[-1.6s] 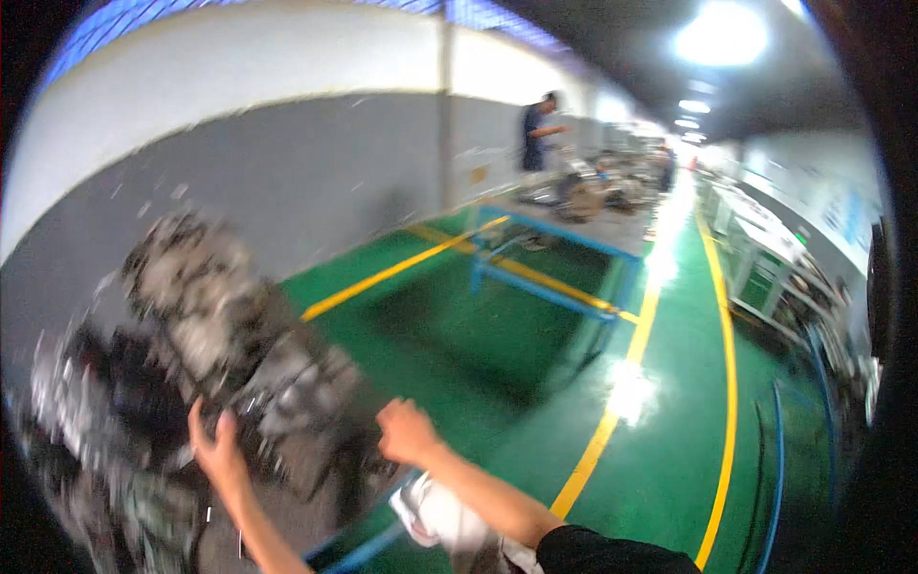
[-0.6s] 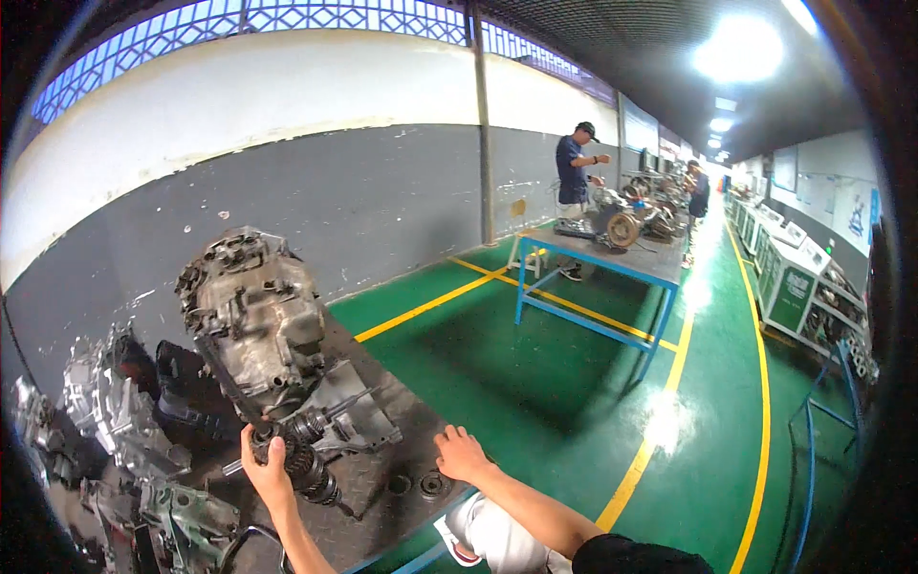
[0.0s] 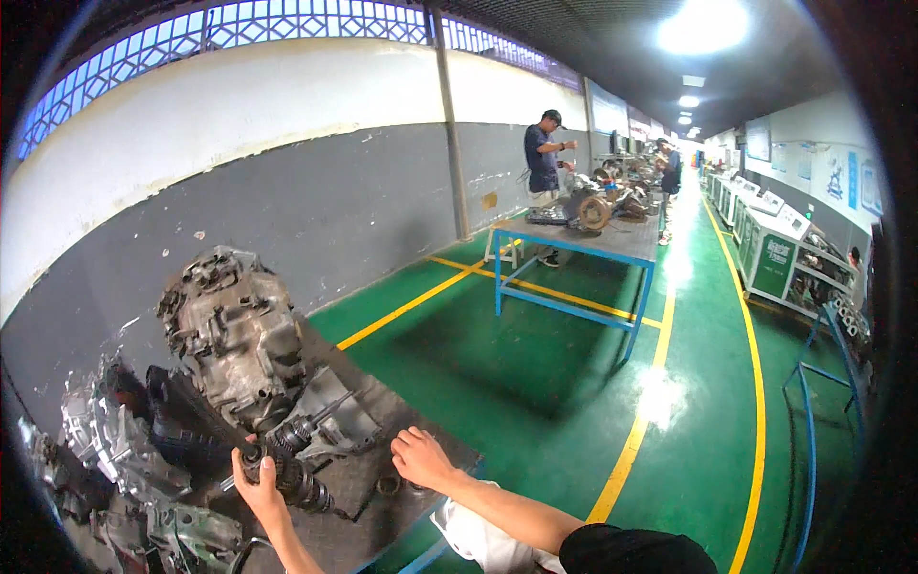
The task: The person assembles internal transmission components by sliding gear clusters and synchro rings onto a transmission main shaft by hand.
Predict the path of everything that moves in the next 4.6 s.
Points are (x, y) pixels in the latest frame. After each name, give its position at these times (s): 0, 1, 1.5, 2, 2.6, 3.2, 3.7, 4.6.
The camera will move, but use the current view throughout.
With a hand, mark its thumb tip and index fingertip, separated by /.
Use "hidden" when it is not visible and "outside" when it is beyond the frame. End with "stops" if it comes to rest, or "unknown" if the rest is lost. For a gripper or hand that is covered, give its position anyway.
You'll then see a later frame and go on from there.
splined main shaft with gears: (273, 466) (300, 428) (300, 430) (297, 432) (291, 436) (291, 442) (289, 435) (289, 445)
metal spacer ring: hidden (291, 423) (292, 424) (253, 377) (376, 476) (388, 478) stops
small steel gear: hidden hidden hidden hidden hidden (279, 438) (263, 437) (391, 408)
left hand: (265, 457)/(250, 441) (315, 431)/(276, 408) (316, 442)/(277, 416) (311, 451)/(281, 423) (304, 451)/(276, 422) (303, 453)/(272, 425) (306, 450)/(274, 426) (296, 450)/(274, 430)
right hand: (399, 455)/(403, 451) (296, 437)/(291, 412) (295, 441)/(290, 415) (249, 396)/(244, 365) (374, 492)/(367, 459) (333, 453)/(330, 433) (261, 438)/(260, 402) (377, 425)/(381, 389)

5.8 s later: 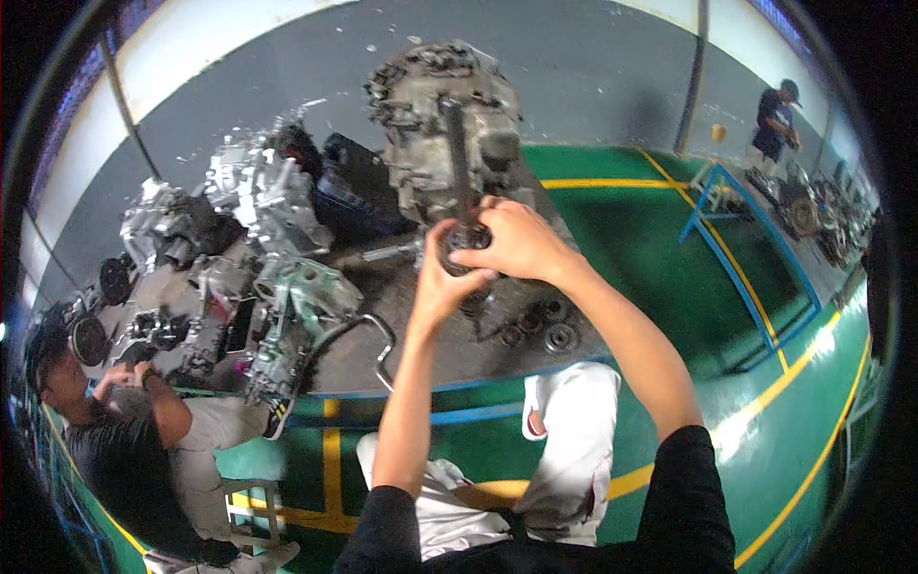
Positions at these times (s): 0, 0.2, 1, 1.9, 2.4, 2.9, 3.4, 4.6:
splined main shaft with gears: (465, 247) (472, 251) (455, 248) (480, 260) (479, 253) (480, 257) (476, 244) (462, 253)
large helical gear: (465, 244) (470, 246) (583, 227) (551, 313) (568, 296) (537, 87) (470, 250) (460, 253)
left hand: (488, 278)/(452, 228) (491, 278)/(454, 231) (479, 262)/(445, 224) (504, 275)/(469, 239) (504, 268)/(469, 233) (505, 276)/(470, 237) (499, 269)/(456, 229) (486, 274)/(446, 232)
right hand: (458, 264)/(471, 230) (456, 248)/(475, 225) (565, 236)/(588, 224) (547, 325)/(543, 299) (563, 297)/(564, 285) (564, 69)/(530, 68) (463, 244)/(478, 219) (456, 261)/(463, 229)

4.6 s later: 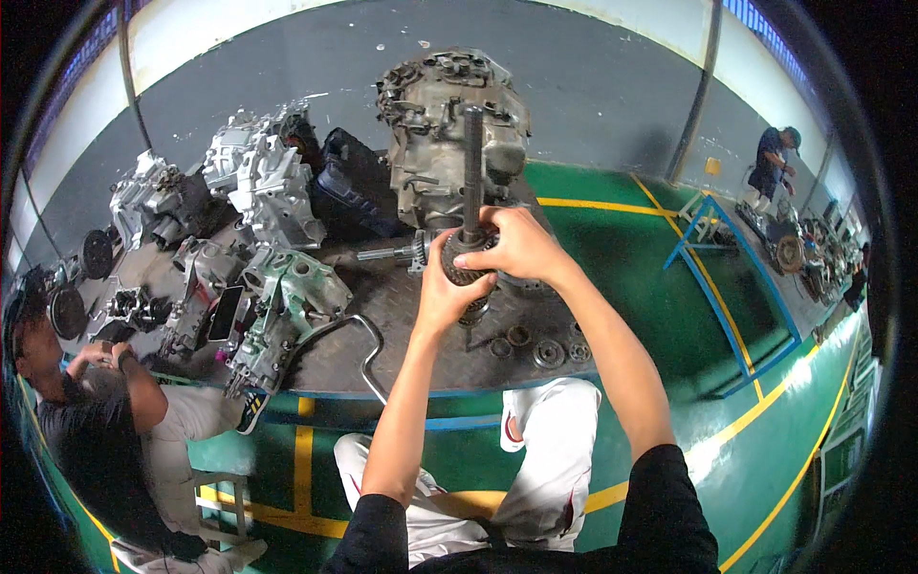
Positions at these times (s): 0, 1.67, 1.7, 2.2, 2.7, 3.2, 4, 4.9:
splined main shaft with gears: (470, 255) (482, 257) (480, 255) (486, 269) (492, 275) (516, 260) (513, 268) (475, 255)
large helical gear: (469, 255) (480, 259) (478, 258) (488, 262) (476, 266) (491, 162) (538, 94) (498, 368)
left hand: (493, 279)/(455, 232) (507, 276)/(470, 231) (504, 276)/(469, 230) (503, 315)/(451, 261) (504, 312)/(484, 289) (511, 311)/(490, 285) (509, 317)/(491, 287) (490, 308)/(477, 288)
right hand: (467, 263)/(475, 231) (549, 323)/(558, 312) (548, 317)/(556, 308) (476, 278)/(483, 240) (489, 266)/(502, 219) (544, 132)/(519, 123) (593, 64)/(561, 70) (498, 388)/(496, 351)

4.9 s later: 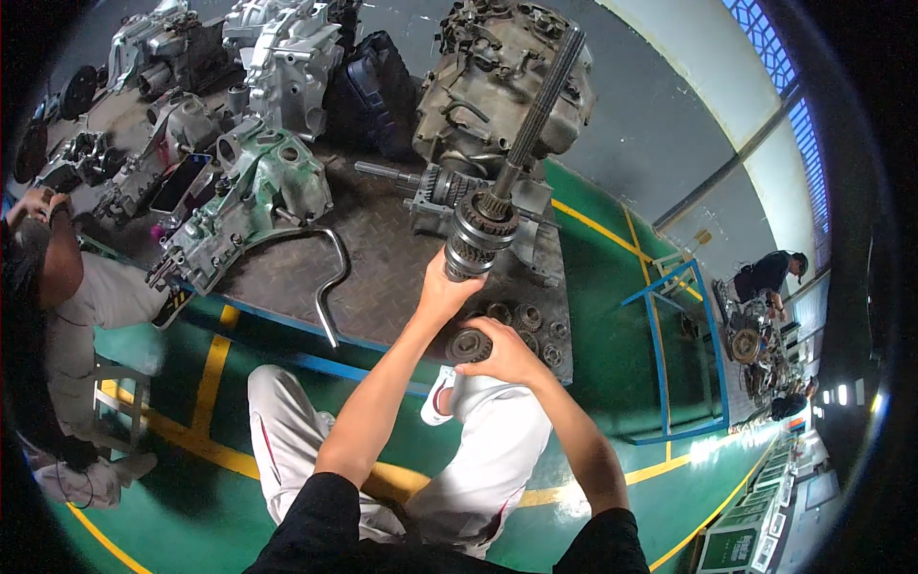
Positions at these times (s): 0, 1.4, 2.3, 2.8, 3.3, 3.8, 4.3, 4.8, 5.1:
splined main shaft with gears: (488, 215) (503, 234) (486, 233) (478, 225) (471, 229) (441, 220) (476, 222) (442, 173) (460, 212)
large helical gear: (468, 346) (492, 322) stops
small bearing sleeve: hidden (618, 105) (654, 111) (519, 273) (483, 275) hidden hidden hidden hidden
synchro sleeve ring: (486, 220) (501, 238) (484, 236) (476, 229) (470, 232) (441, 225) (475, 226) (465, 220) (459, 217)
left hand: (483, 278)/(475, 251) (489, 288)/(483, 257) (481, 286)/(474, 261) (479, 280)/(472, 258) (478, 280)/(471, 258) (464, 274)/(456, 271) (484, 281)/(474, 257) (476, 277)/(462, 247) (479, 277)/(465, 247)
right hand: (460, 368)/(467, 326) (609, 98)/(593, 96) (634, 125)/(656, 88) (508, 288)/(515, 266) (459, 280)/(462, 268) (496, 304)/(496, 291) (478, 425)/(447, 389) (438, 414)/(398, 353) (493, 376)/(472, 300)

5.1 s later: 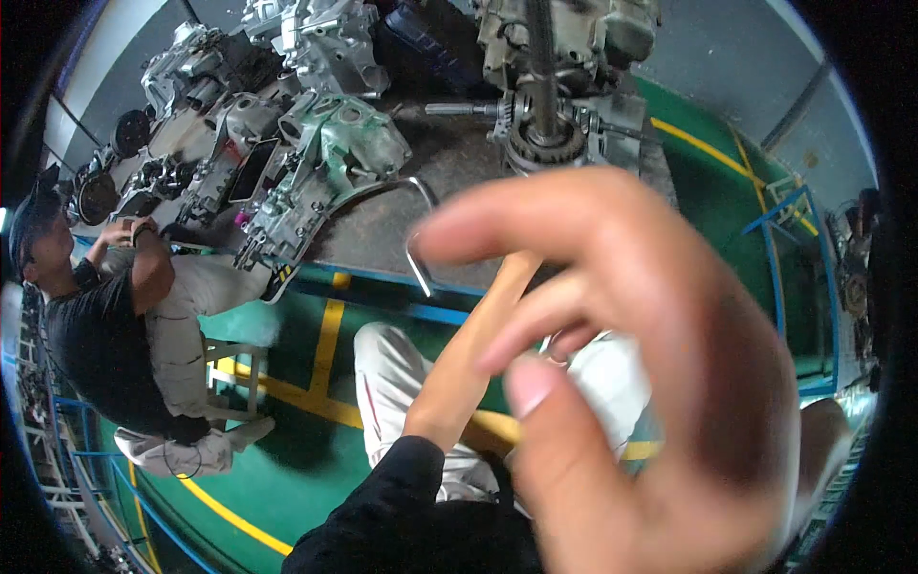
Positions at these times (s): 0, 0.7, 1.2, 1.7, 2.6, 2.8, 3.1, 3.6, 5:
splined main shaft with gears: (545, 141) (578, 169) (597, 169) (613, 171) (632, 173) (631, 175) (630, 170) (633, 182) (597, 177)
synchro sleeve ring: (545, 146) (580, 170) (597, 169) (614, 170) (648, 154) (662, 139) (679, 114) hidden (486, 229)
toothed synchro hub: hidden hidden hidden hidden hidden hidden (636, 163) (638, 175) (602, 152)
left hand: (577, 210)/(559, 178) (584, 223)/(571, 188) (593, 229)/(583, 194) (599, 229)/(588, 192) (607, 230)/(593, 193) (607, 229)/(592, 193) (606, 226)/(591, 190) (605, 235)/(594, 195) (598, 222)/(583, 185)
right hand: (527, 340)/(492, 235) (583, 185)/(595, 138) (598, 192)/(605, 139) (590, 207)/(603, 137) (616, 190)/(628, 121) (627, 175)/(640, 107) (643, 140)/(658, 80) unknown

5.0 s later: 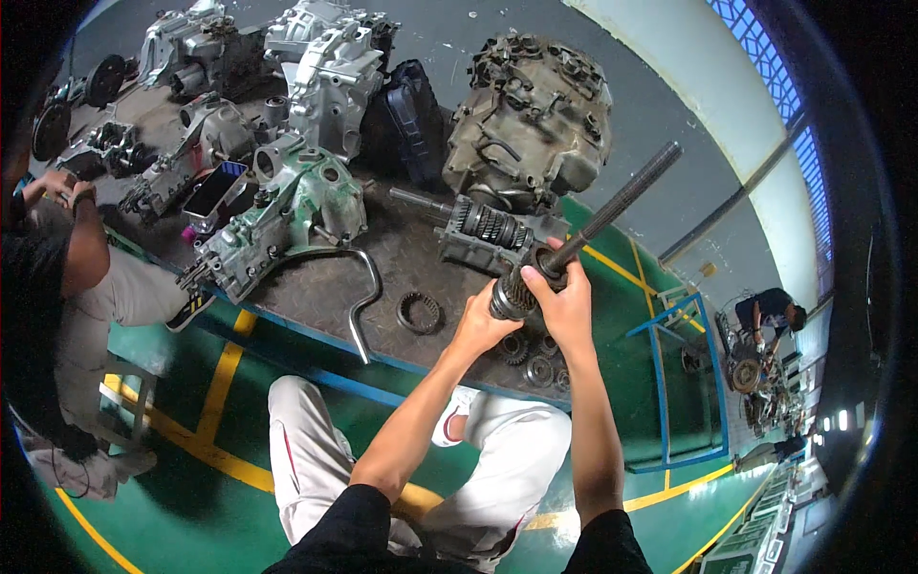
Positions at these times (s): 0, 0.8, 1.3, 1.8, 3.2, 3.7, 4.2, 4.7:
splined main shaft with gears: (528, 281) (551, 281) (556, 288) (557, 288) (569, 296) (562, 281) (552, 288) (546, 282)
toothed synchro hub: (545, 265) (797, 143) (427, 303) (424, 298) (425, 302) (420, 305) stops
right hand: (521, 280)/(554, 245) (800, 144)/(783, 117) (407, 306)/(425, 282) (400, 310)/(430, 289) (428, 323)/(415, 286) (426, 326)/(411, 290) (420, 331)/(412, 289) (544, 299)/(569, 268)

